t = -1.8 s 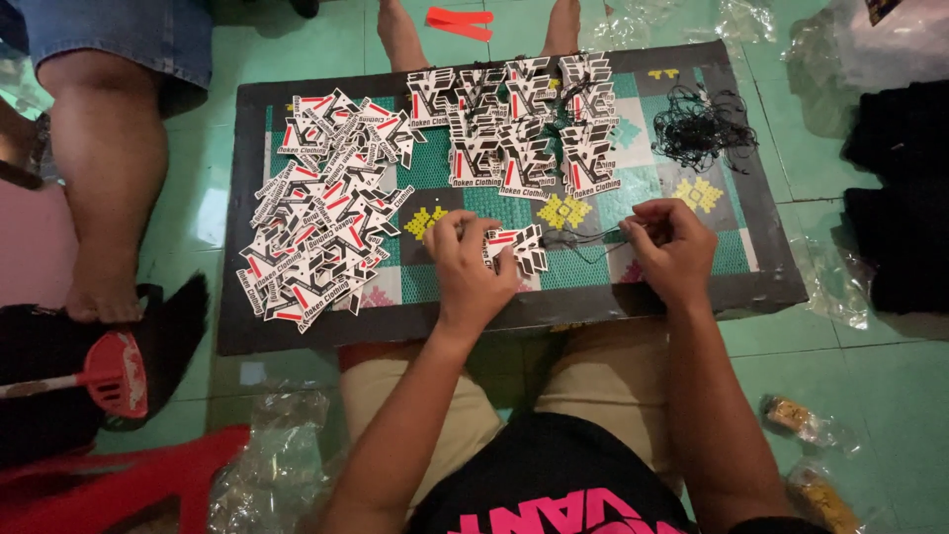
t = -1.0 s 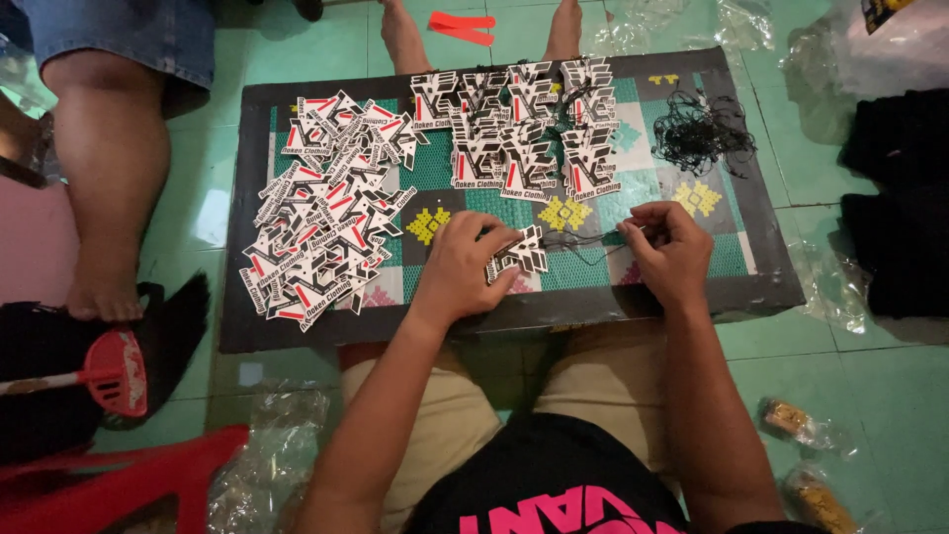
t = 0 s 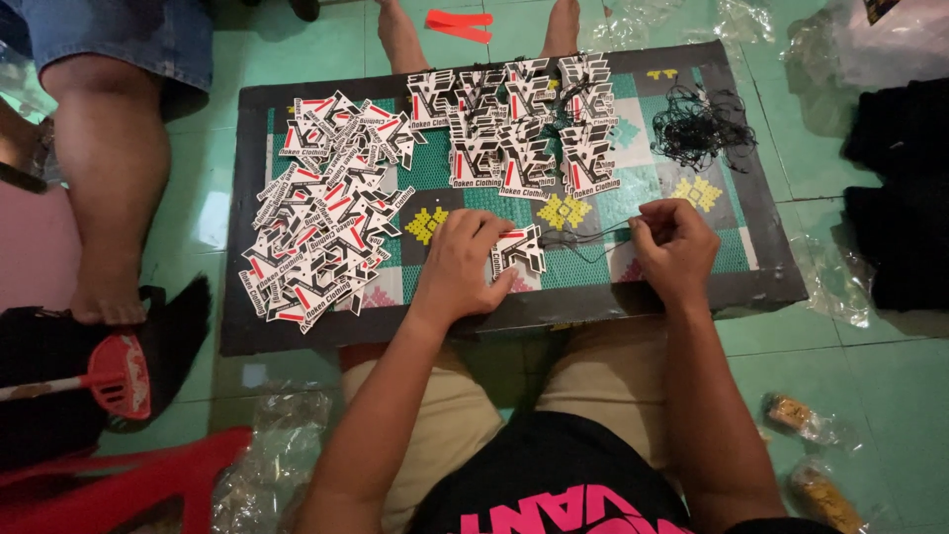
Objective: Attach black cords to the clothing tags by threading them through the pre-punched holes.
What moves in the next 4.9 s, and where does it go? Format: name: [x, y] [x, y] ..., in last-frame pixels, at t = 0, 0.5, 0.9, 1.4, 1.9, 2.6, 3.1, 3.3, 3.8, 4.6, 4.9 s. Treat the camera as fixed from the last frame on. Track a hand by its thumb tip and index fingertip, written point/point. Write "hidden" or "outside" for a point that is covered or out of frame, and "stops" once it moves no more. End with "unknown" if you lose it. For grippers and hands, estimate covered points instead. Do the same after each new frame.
thin black cord: [590, 234] [586, 238] [559, 246] [562, 249] [563, 249] [565, 247] [579, 247] [582, 248] [586, 248] [593, 245] [593, 245]
right hand: [637, 220]/[646, 211] [607, 224]/[636, 200] [543, 279]/[548, 232] [549, 275]/[544, 231] [560, 248]/[565, 246] [564, 252]/[564, 235] [599, 248]/[596, 241] [613, 246]/[617, 242] [624, 243]/[624, 239] [644, 242]/[648, 237] [643, 241]/[646, 238]

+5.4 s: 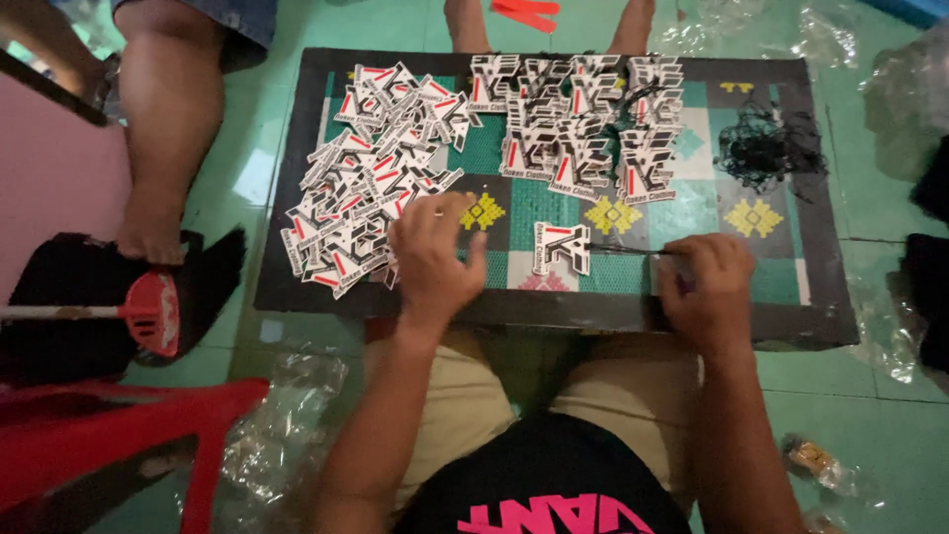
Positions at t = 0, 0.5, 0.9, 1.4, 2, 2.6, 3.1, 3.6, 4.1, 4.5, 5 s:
thin black cord: [630, 249] [637, 248] [639, 246] [644, 253] [677, 251] [693, 243] stops
white, black and red clothing tag: hidden hidden [418, 210] [421, 210] [440, 172] [518, 217] [519, 215] stops
thin black cord: hidden hidden hidden hidden hidden hidden hidden [779, 121] [766, 146] [715, 226] [682, 220]
left hand: [479, 232]/[471, 203] [464, 226]/[456, 217] [441, 234]/[413, 185] [454, 231]/[428, 196] [459, 195]/[432, 150] [546, 245]/[529, 189] [547, 241]/[530, 188] [547, 234]/[535, 189] [549, 233]/[537, 190] [554, 237]/[534, 189] [550, 231]/[531, 182]
right hand: [669, 263]/[670, 253] [668, 260]/[671, 248] [667, 258]/[673, 249] [662, 258]/[668, 250] [667, 258]/[674, 249] [724, 168]/[725, 154] [721, 156]/[738, 159] [796, 116]/[796, 115] [775, 140]/[785, 141] [772, 218]/[770, 208] [684, 229]/[692, 223]

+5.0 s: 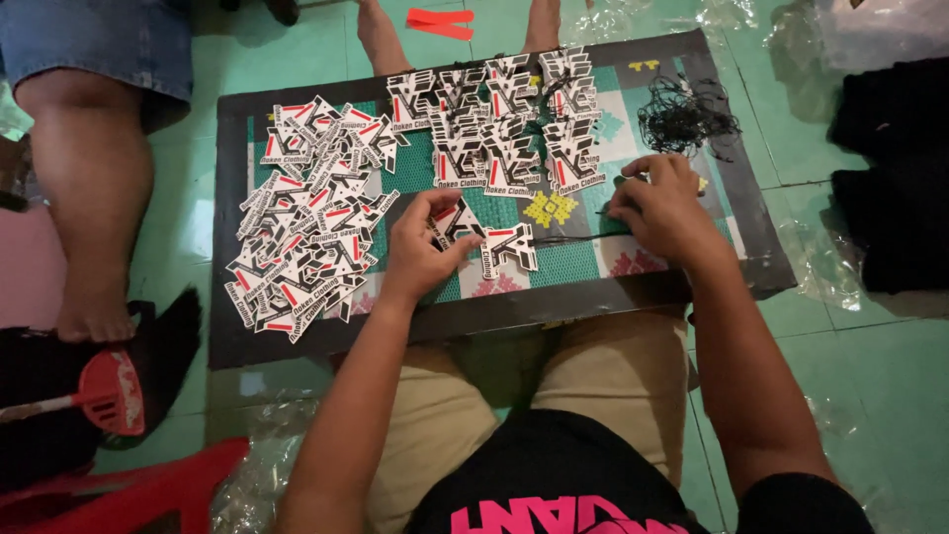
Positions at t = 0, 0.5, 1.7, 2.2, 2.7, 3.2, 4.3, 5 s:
white, black and red clothing tag: [455, 224] [461, 229] [458, 232] [463, 235] [462, 231] [468, 237] [496, 253] [504, 253]
thin black cord: [612, 203] [611, 193] [491, 233] [483, 231] [485, 225] [525, 203] [573, 235] [578, 237]
left hand: [483, 239]/[456, 195] [479, 239]/[457, 198] [470, 228]/[459, 205] [476, 235]/[466, 219] [476, 235]/[455, 222] [478, 236]/[462, 221] [510, 285]/[495, 229] [508, 286]/[495, 242]
right hand: [616, 211]/[622, 205] [622, 187]/[624, 186] [491, 239]/[494, 227] [487, 236]/[489, 213] [484, 226]/[488, 201] [562, 188]/[573, 174] [613, 219]/[618, 207] [625, 229]/[623, 215]

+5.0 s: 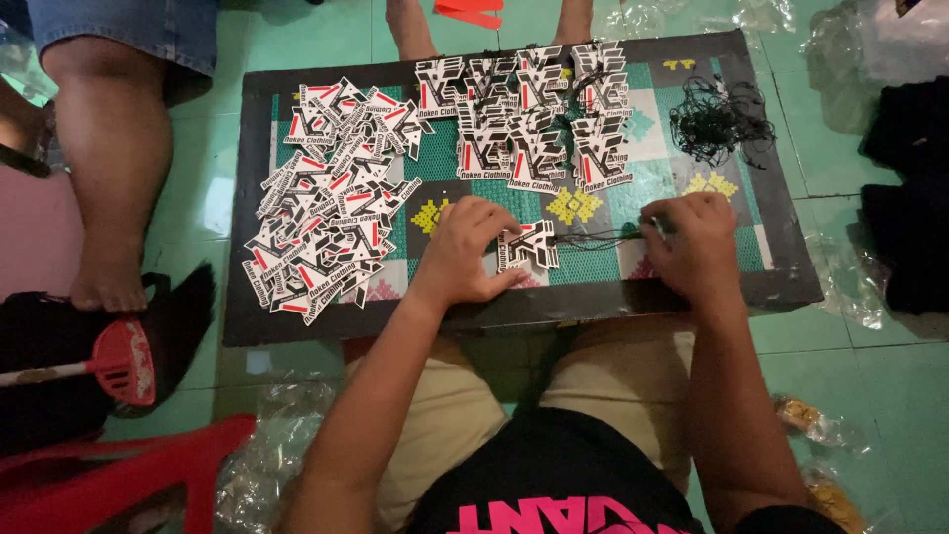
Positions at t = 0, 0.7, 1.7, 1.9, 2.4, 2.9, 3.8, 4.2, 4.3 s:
thin black cord: [601, 234] [571, 239] [582, 236] [592, 235] [601, 236] stops
white, black and red clothing tag: hidden hidden hidden hidden hidden hidden [363, 240] [376, 218] [385, 210]
left hand: [527, 279]/[517, 235] [529, 277]/[519, 227] [529, 278]/[517, 226] [531, 277]/[517, 226] [531, 279]/[518, 226] [492, 231]/[485, 202] [379, 262]/[369, 207] [391, 232]/[386, 215] [402, 220]/[398, 209]
right hand: [650, 228]/[649, 214] [571, 241]/[573, 237] [599, 238]/[604, 232] [629, 232]/[632, 227] [648, 230]/[648, 225] [660, 219]/[658, 217] [654, 227]/[656, 221] [655, 226]/[658, 221] [660, 223]/[665, 221]

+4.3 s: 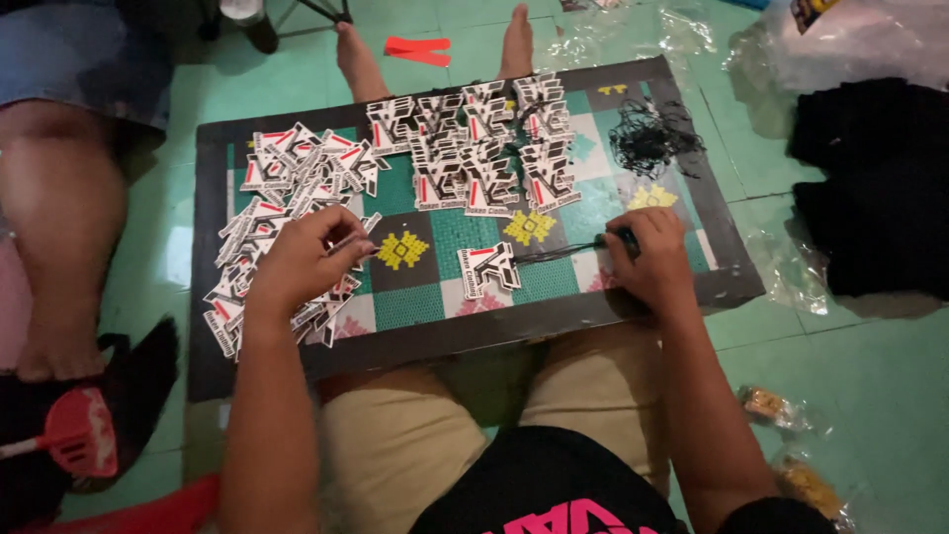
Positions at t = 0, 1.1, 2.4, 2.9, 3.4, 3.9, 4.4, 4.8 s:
white, black and red clothing tag: [347, 242] [436, 252] [436, 250] [440, 254] [441, 254] [443, 254] [446, 251] [460, 252]
thin black cord: hidden [682, 170] [597, 199] [561, 215] [559, 204] [555, 212] [544, 202] [483, 243]
left hand: [364, 250]/[360, 239] [441, 254]/[417, 224] [446, 250]/[442, 227] [450, 252]/[444, 242] stops
right hand: [610, 232]/[614, 229] [693, 160]/[702, 160] [644, 198]/[646, 187] [565, 214]/[569, 205] [562, 200]/[573, 200] [555, 211]/[567, 205] [549, 200]/[547, 195] [483, 249]/[487, 226]

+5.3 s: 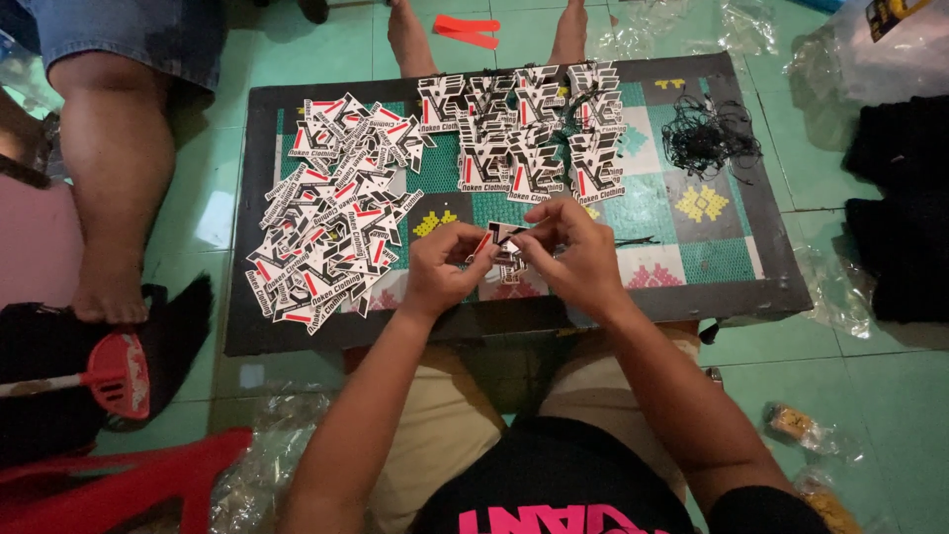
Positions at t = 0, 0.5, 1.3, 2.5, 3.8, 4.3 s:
white, black and red clothing tag: [500, 242] [499, 243] [498, 251] [491, 247] [466, 252] [475, 253]
thin black cord: [517, 233] [516, 233] [510, 240] [578, 228] [554, 245] [566, 239]
left hand: [497, 247]/[487, 235] [497, 248]/[489, 239] [502, 253]/[494, 246] [485, 236]/[495, 221] [477, 281]/[471, 224] [478, 277]/[477, 228]
right hand: [520, 240]/[528, 218] [522, 237]/[531, 218] [510, 244]/[508, 220] [630, 217]/[655, 204] [560, 249]/[569, 245] [577, 241]/[586, 234]

